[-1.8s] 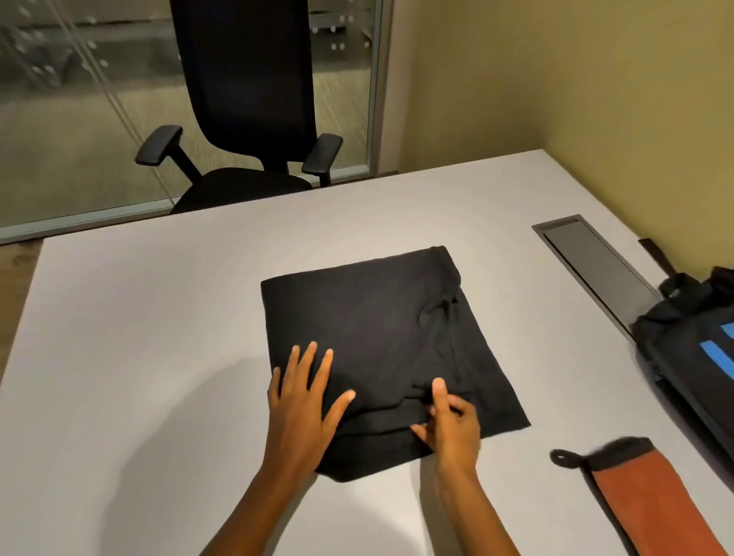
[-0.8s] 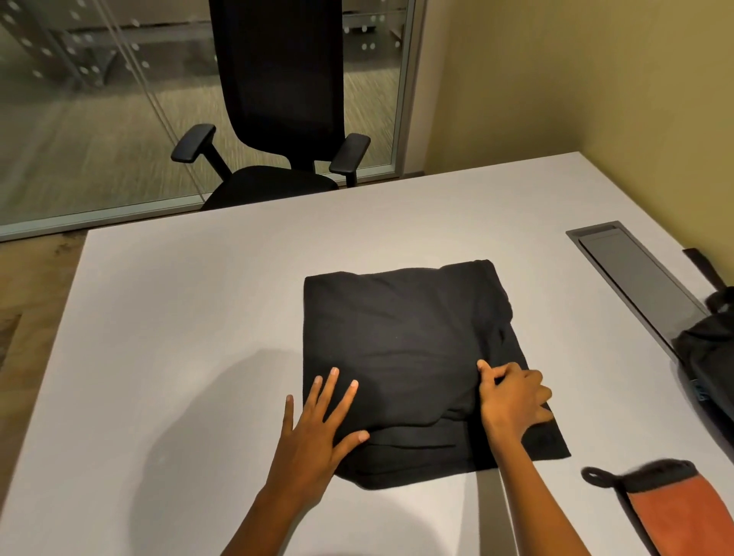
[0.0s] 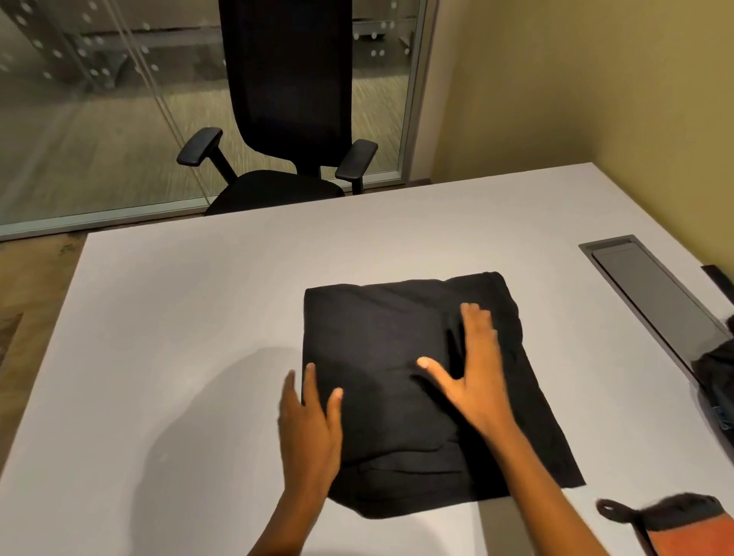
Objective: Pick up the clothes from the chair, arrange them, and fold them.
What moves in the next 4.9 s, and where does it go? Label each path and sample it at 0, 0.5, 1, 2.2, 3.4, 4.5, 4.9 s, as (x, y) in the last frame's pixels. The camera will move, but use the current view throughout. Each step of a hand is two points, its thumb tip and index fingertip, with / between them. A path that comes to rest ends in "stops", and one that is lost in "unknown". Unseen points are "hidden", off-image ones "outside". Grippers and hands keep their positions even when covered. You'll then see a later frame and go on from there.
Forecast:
black garment: (419, 387) (407, 408) (436, 414) (442, 439) (540, 536) outside outside
orange towel with dark trim: (688, 533) (688, 533) (688, 533) (688, 533) (688, 533) outside outside
left hand: (337, 384)/(309, 362) (323, 367)/(333, 342) (512, 433)/(488, 371) (469, 502)/(382, 389) outside/(516, 532) outside outside
right hand: (424, 355)/(464, 305) (396, 373)/(418, 334) (520, 380)/(488, 391) (386, 373)/(411, 322) outside/(540, 528) outside outside

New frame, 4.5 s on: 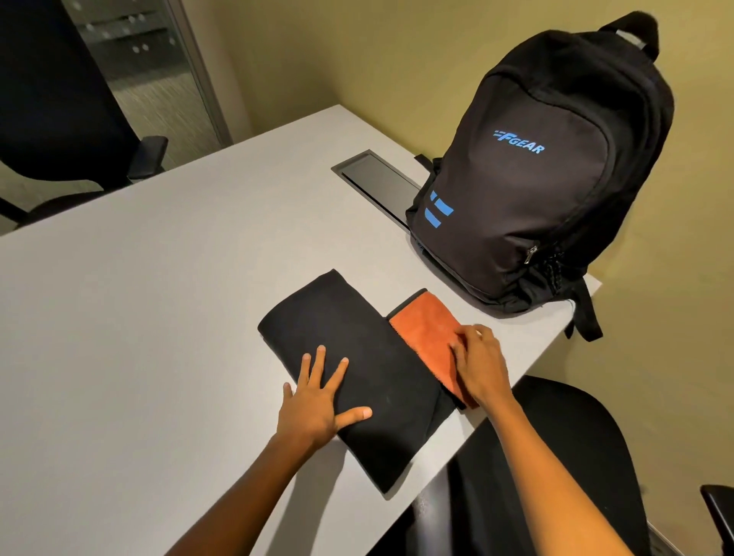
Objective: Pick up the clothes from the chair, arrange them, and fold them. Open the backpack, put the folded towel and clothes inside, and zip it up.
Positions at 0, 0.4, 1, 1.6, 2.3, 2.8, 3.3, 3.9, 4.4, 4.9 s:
black garment: (361, 373) (360, 373) (349, 404) (358, 376) (366, 406) outside stops
orange towel with dark trim: (438, 344) (442, 342) (353, 347) (355, 348) (380, 351) (401, 349) stops
black backpack with blue logo: (537, 178) (537, 178) (537, 178) (537, 178) (537, 178) (537, 178) (537, 178) (524, 186) (499, 191) (353, 204)
left hand: (373, 408)/(344, 352) (374, 404)/(343, 352) (313, 386)/(309, 353) (322, 356)/(315, 318) (345, 393)/(338, 334) (407, 333)/(380, 323) (495, 212)/(493, 154) (535, 190)/(506, 141) (494, 221)/(470, 157) (304, 221)/(287, 165)
right hand: (454, 339)/(458, 328) (438, 336)/(456, 335) (356, 348)/(371, 335) (311, 401)/(337, 342) (354, 423)/(361, 347) (385, 351)/(403, 305) (528, 154)/(550, 113) (577, 104)/(606, 78) (530, 91)/(528, 83) (313, 109)/(288, 76)

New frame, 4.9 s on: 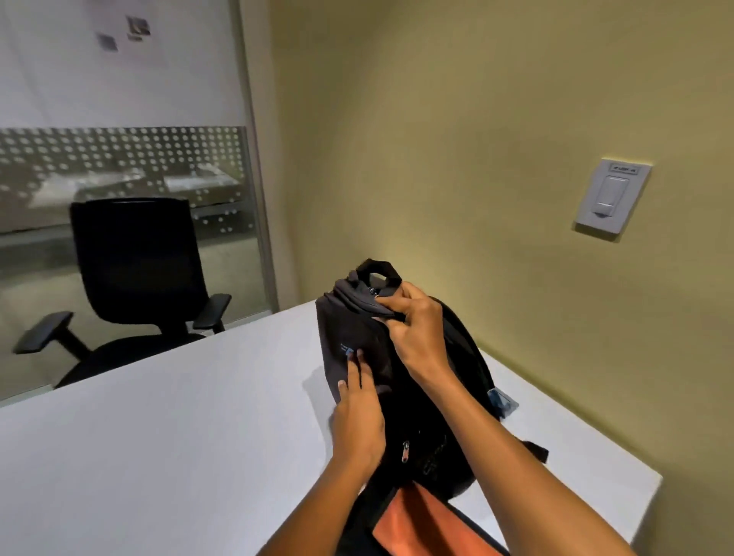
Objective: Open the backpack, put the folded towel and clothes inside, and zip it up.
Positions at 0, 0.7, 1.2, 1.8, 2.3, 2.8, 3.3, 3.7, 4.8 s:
black backpack with blue logo: (407, 384) (108, 511) outside outside outside outside outside outside outside
left hand: (366, 399)/(357, 350) outside/(49, 445) outside outside outside outside outside outside unknown
right hand: (387, 316)/(372, 295) (43, 410)/(37, 401) outside outside outside outside outside outside outside

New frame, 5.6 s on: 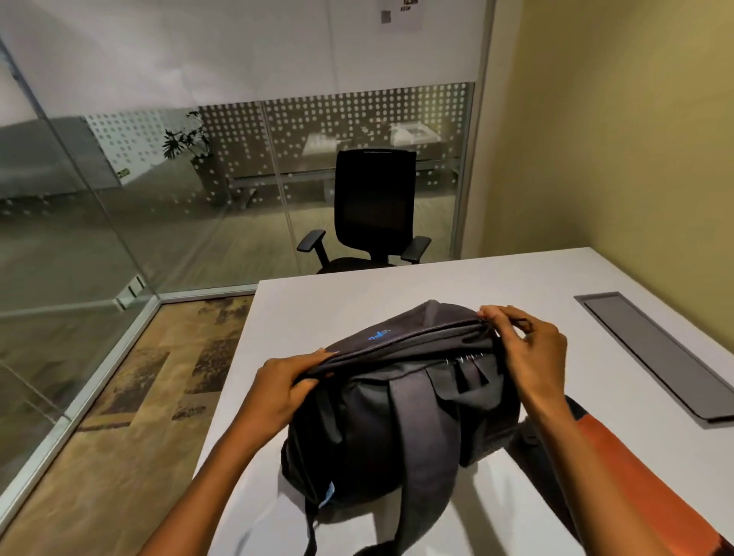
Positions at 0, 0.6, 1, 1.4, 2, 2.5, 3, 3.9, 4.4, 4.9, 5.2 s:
black garment: (545, 470) (545, 470) (545, 470) (545, 470) (545, 470) (545, 470) (627, 539) (557, 489) (554, 477) (541, 460) (536, 439)
orange towel with dark trim: (648, 487) (648, 487) (648, 487) (648, 487) (648, 487) (648, 487) (657, 499) (549, 431) (553, 438) (553, 427) (554, 383)
black backpack with blue logo: (401, 407) (396, 436) (389, 445) (382, 459) (399, 478) (390, 494) (402, 502) (410, 469) (410, 471) (402, 475) (398, 468)
left hand: (323, 373)/(331, 341) (452, 391)/(426, 352) (449, 406)/(438, 379) (443, 407)/(433, 403) (473, 443)/(467, 401) (380, 347)/(367, 375) (379, 328)/(391, 358) (375, 319)/(390, 338) (385, 322)/(397, 343) (383, 318)/(391, 340) (375, 309)/(384, 334)
right hand: (485, 303)/(477, 307) (442, 360)/(435, 360) (453, 366)/(448, 380) (453, 398)/(454, 404) (452, 366)/(455, 360) outside/(465, 420) (526, 469)/(555, 398) (494, 458)/(528, 406) (505, 513)/(540, 422) (530, 457)/(542, 434) (554, 424)/(549, 426)

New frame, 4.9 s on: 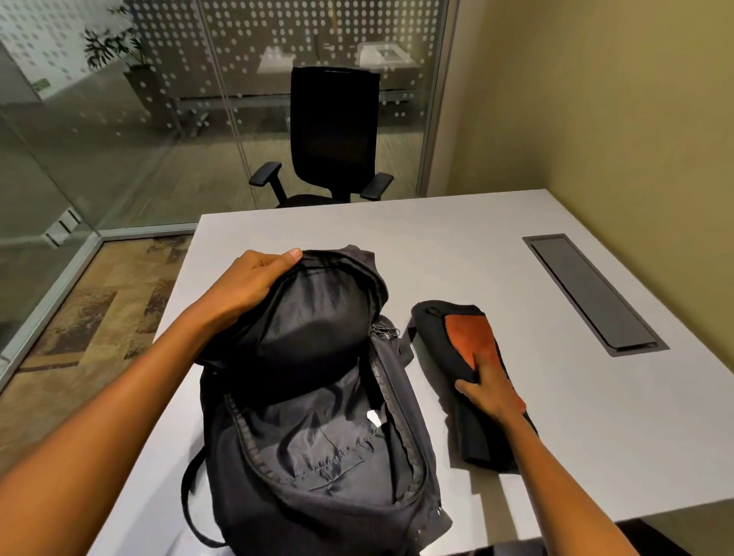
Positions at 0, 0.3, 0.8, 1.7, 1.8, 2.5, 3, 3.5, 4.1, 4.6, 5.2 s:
black garment: (464, 384) (459, 366) (367, 342) (326, 443) (308, 442) (310, 418) (307, 409) (303, 459) (302, 429) stops
orange towel with dark trim: (479, 355) (483, 315) (393, 263) (318, 401) (308, 393) (302, 380) (302, 378) (309, 402) (331, 406) stops
black backpack with blue logo: (315, 401) (313, 395) (313, 394) (289, 378) (290, 373) (275, 351) (292, 362) (283, 380) (293, 385) (300, 368) (300, 354)
left hand: (302, 247)/(311, 271) (294, 236)/(304, 264) (275, 218)/(278, 232) (246, 180)/(252, 203) (247, 180)/(251, 208) (224, 149)/(203, 181) (236, 177)/(218, 210) (256, 201)/(234, 234) (252, 201)/(255, 236) (237, 199)/(222, 232) (244, 196)/(243, 237)
right hand: (454, 383)/(470, 362) (477, 353)/(473, 355) (371, 317)/(377, 311) (281, 427)/(285, 414) (296, 430)/(304, 402) (270, 433)/(279, 375) (307, 411)/(301, 392) (264, 426)/(284, 372) (336, 404)/(371, 407) (370, 289)/(387, 330) (354, 301)/(347, 296)

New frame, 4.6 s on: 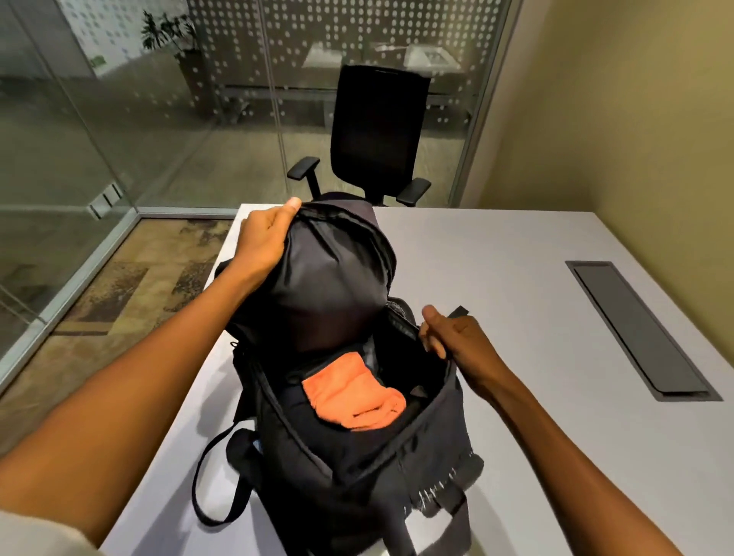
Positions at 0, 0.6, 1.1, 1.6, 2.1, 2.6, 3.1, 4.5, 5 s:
black backpack with blue logo: (344, 378) (338, 360) (343, 363) (354, 380) (348, 363) (341, 362) (339, 362) (371, 374) (354, 376)
left hand: (296, 199)/(280, 231) (306, 197)/(296, 237) (310, 200)/(305, 236) (421, 236)/(386, 244) (422, 324)/(422, 312) (408, 298)/(411, 304) (416, 316)/(422, 315) (438, 270)/(440, 283) (402, 263)/(407, 255)
right hand: (423, 305)/(437, 351) (392, 311)/(385, 304) (425, 303)/(418, 299) (445, 339)/(438, 335) (438, 310)/(465, 302) (412, 330)/(401, 315) (411, 327)/(397, 311) (414, 321)/(403, 298) (427, 301)/(415, 294)

